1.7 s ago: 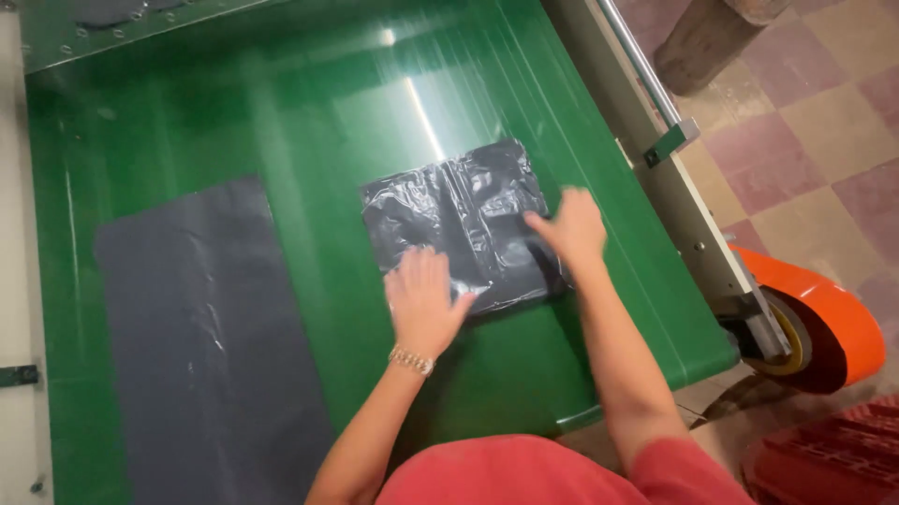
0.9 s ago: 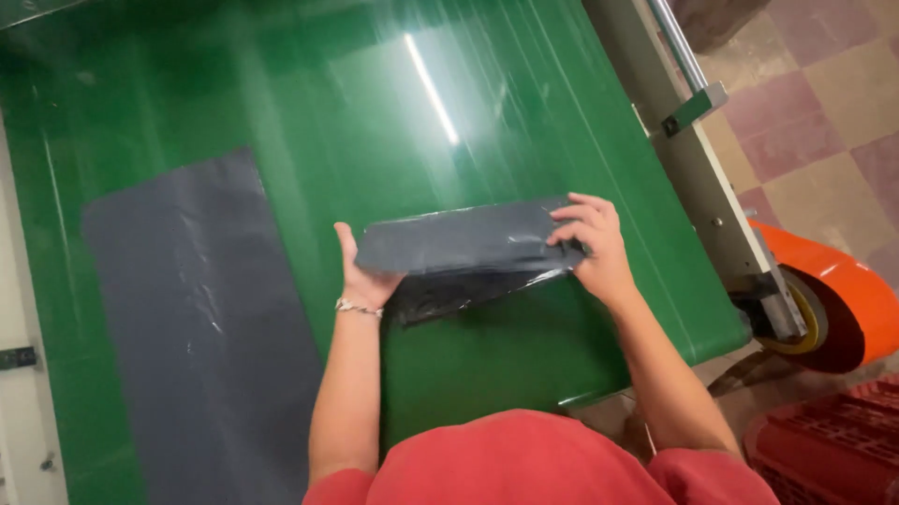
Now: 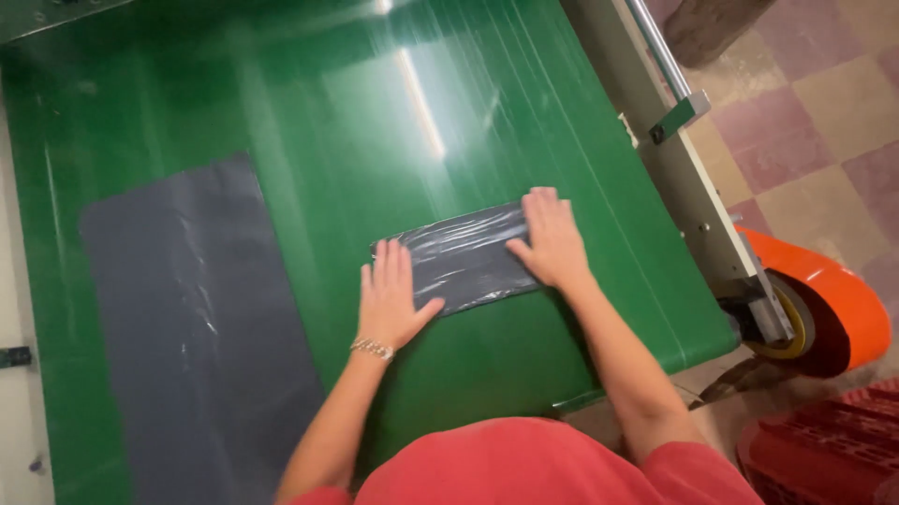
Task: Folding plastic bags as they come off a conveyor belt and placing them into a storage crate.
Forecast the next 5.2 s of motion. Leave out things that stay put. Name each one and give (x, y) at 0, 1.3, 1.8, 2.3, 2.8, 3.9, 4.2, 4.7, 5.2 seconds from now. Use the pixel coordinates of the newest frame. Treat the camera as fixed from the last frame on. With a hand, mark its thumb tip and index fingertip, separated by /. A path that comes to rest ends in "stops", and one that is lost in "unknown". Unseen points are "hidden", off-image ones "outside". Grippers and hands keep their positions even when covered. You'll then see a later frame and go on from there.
dark gray plastic bag: (468, 257) (490, 266) stops
dark gray plastic bag: (201, 337) (201, 337) (192, 351) (194, 338) (206, 347) (218, 346) (205, 353) stops
left hand: (444, 303)/(405, 250) (306, 392)/(260, 368) (317, 496)/(271, 451) (269, 472)/(258, 459) (206, 495)/(202, 479) (224, 453)/(224, 454) (204, 464)/(206, 452) outside/(267, 471) (292, 496)/(268, 471)
right hand: (507, 242)/(526, 195) (393, 423)/(383, 393) (292, 441)/(270, 399) (317, 430)/(313, 389) (309, 438)/(316, 413) (305, 441)/(306, 403) (260, 438)/(283, 424) (301, 437)/(334, 414) (263, 474)/(307, 429)

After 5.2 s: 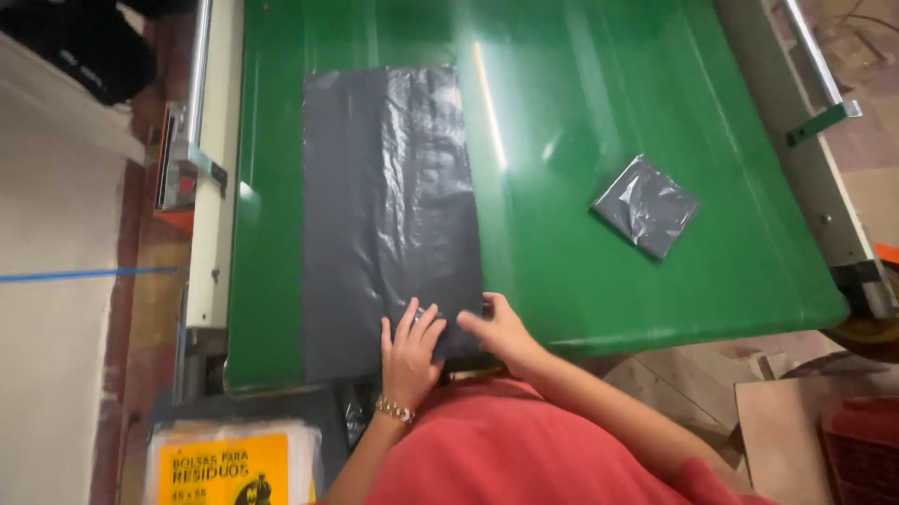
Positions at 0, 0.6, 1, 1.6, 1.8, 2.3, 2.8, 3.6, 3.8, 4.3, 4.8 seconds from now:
dark gray plastic bag: (392, 217) (387, 214) (396, 218) (403, 186) (400, 160) (396, 157) (399, 169) (404, 171) (388, 189) (401, 187) (411, 205)
left hand: (446, 356)/(443, 321) (431, 334)/(433, 325) (384, 380)/(377, 334) (320, 248)/(324, 235) (323, 122)/(318, 113) (376, 123)/(365, 104) (304, 131)/(360, 144) (342, 129)/(408, 147) (287, 173)/(325, 176) (399, 183)/(392, 153) (357, 255)/(352, 257)
right hand: (454, 314)/(476, 299) (455, 319)/(471, 287) (472, 327)/(464, 279) (505, 256)/(489, 237) (463, 142)/(473, 143) (436, 115)/(449, 79) (447, 124)/(433, 90) (435, 125)/(436, 118) (445, 179)/(447, 187) (378, 192)/(388, 150) (390, 267)/(372, 220)

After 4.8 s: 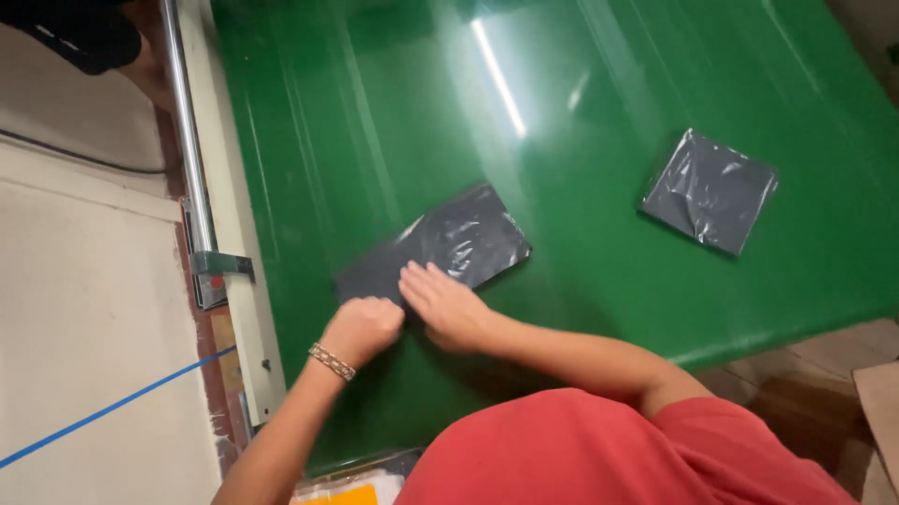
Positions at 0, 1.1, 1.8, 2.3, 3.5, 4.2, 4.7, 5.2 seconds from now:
dark gray plastic bag: (708, 191) (719, 249) (835, 273) hidden hidden hidden hidden hidden
dark gray plastic bag: (435, 255) (591, 298) (818, 303) outside hidden hidden hidden hidden
dark gray plastic bag: hidden hidden (838, 38) (838, 38) (744, 168) (751, 194) (655, 173) (659, 168)
left hand: (393, 319)/(389, 323) (565, 306)/(556, 294) (808, 282)/(803, 250) outside (713, 372)/(704, 314) (668, 308)/(656, 293) (567, 135)/(549, 134) (602, 147)/(629, 157)
right hand: (429, 325)/(399, 286) (723, 251)/(759, 233) (851, 286)/(850, 267) outside (811, 279)/(867, 268) outside/(845, 211) (700, 87)/(721, 58) (689, 94)/(690, 76)

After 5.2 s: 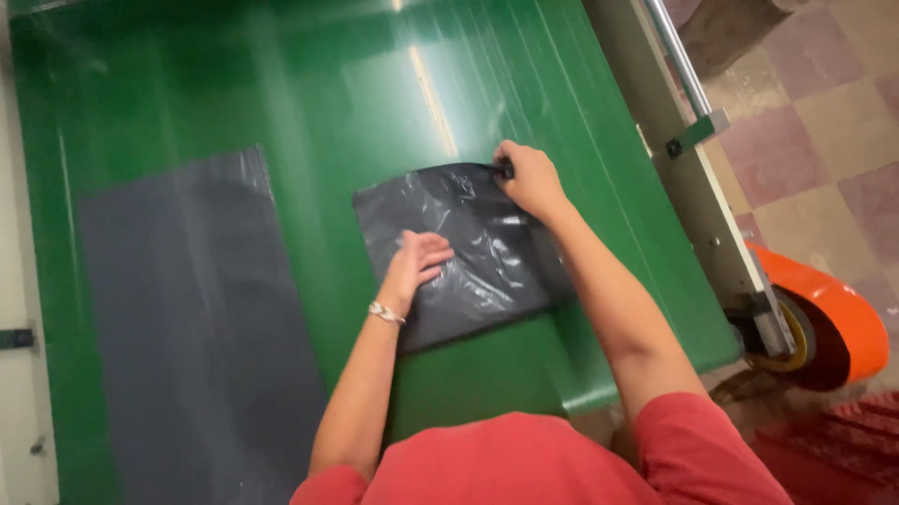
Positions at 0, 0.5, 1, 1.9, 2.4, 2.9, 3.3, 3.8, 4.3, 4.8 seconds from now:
dark gray plastic bag: (464, 252) (471, 292) (476, 295) (509, 302) (513, 292) stops
dark gray plastic bag: (197, 337) (197, 337) (197, 337) (197, 337) (197, 337) (197, 356) (201, 346) (242, 289) (276, 260) (239, 289)
left hand: (406, 231)/(442, 237) (384, 294)/(366, 279) (454, 347)/(417, 292) (468, 293)/(456, 290) outside/(284, 462) (275, 484)/(279, 470) outside (95, 314)/(85, 309) (151, 216)/(114, 194) (112, 265)/(163, 255)
right hand: (498, 180)/(498, 164) (564, 308)/(549, 298) (514, 267)/(533, 223) (542, 321)/(540, 310) (327, 452)/(309, 426) (294, 455)/(239, 462) (264, 474)/(269, 467) (281, 276)/(284, 260) (290, 194)/(298, 152) (280, 283)/(254, 273)

